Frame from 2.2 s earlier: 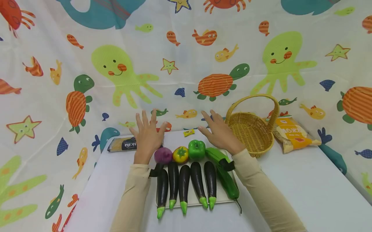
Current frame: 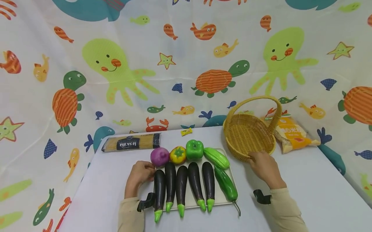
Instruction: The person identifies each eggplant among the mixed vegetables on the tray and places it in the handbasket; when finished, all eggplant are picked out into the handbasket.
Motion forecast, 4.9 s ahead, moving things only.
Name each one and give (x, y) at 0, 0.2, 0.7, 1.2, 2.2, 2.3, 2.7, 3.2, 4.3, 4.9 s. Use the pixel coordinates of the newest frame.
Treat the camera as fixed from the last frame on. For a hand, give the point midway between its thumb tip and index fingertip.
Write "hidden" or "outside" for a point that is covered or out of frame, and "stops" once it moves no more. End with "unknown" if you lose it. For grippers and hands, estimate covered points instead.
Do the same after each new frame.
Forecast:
wicker basket with handle: (250, 133) (253, 142) (255, 150) stops
dark eggplant with green stem: (209, 184) (209, 184) (209, 184) (209, 182) (215, 176) (216, 174) (217, 169) (219, 167) (250, 149) (238, 153)
right hand: (246, 160) (249, 169) (251, 177) (201, 193) (218, 182) (220, 178) (223, 170) (224, 167) (252, 131) (232, 139)

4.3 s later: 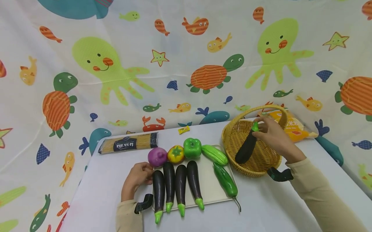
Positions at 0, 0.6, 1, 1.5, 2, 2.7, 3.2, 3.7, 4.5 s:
dark eggplant with green stem: (248, 146) (236, 150) stops
dark eggplant with green stem: (194, 183) (194, 183) (194, 183) (194, 183) (194, 183) (193, 182) (195, 181) (206, 173) (244, 155)
right hand: (250, 127) (230, 135) (230, 142) (229, 142) (229, 138) (194, 189) (195, 191) (212, 174) (251, 134)

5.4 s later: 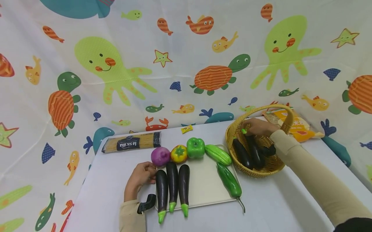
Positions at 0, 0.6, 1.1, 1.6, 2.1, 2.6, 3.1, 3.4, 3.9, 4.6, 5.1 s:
dark eggplant with green stem: (184, 188) (184, 188) (184, 188) (184, 188) (184, 188) (184, 186) (197, 183) (203, 181) (203, 178) (233, 163) (255, 142)
right hand: (241, 132) (240, 136) (239, 135) (245, 136) (188, 194) (178, 215) (199, 197) (209, 186) (210, 175) (245, 146) (252, 120)

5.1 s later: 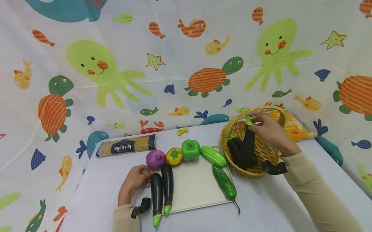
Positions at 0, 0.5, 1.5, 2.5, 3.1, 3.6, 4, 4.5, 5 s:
dark eggplant with green stem: (249, 143) (257, 141) (252, 146) stops
dark eggplant with green stem: (168, 187) (168, 187) (168, 187) (168, 187) (168, 187) (168, 187) (179, 184) (187, 184) (194, 185)
right hand: (245, 122) (243, 122) (237, 135) (219, 161) (163, 210) (164, 212) (182, 199) (196, 182) (199, 174)

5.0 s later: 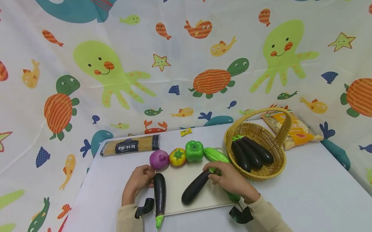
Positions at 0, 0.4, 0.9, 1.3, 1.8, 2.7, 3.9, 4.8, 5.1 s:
dark eggplant with green stem: (197, 186) (198, 184) (197, 185) (200, 182) (247, 156) (246, 153) stops
right hand: (203, 174) (204, 173) (204, 175) (206, 169) (255, 135) (234, 135) (235, 137) (204, 185) (167, 217)

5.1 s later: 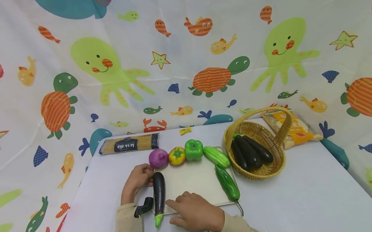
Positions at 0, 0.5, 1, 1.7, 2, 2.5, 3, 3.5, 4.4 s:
dark eggplant with green stem: (159, 196) (160, 196) (170, 188) (177, 191) (180, 192) (182, 189) (184, 190) (187, 192) (246, 164)
right hand: (166, 216) (154, 231) (174, 205) (189, 184) (188, 180) (194, 178) (196, 180) (190, 176) (249, 140)

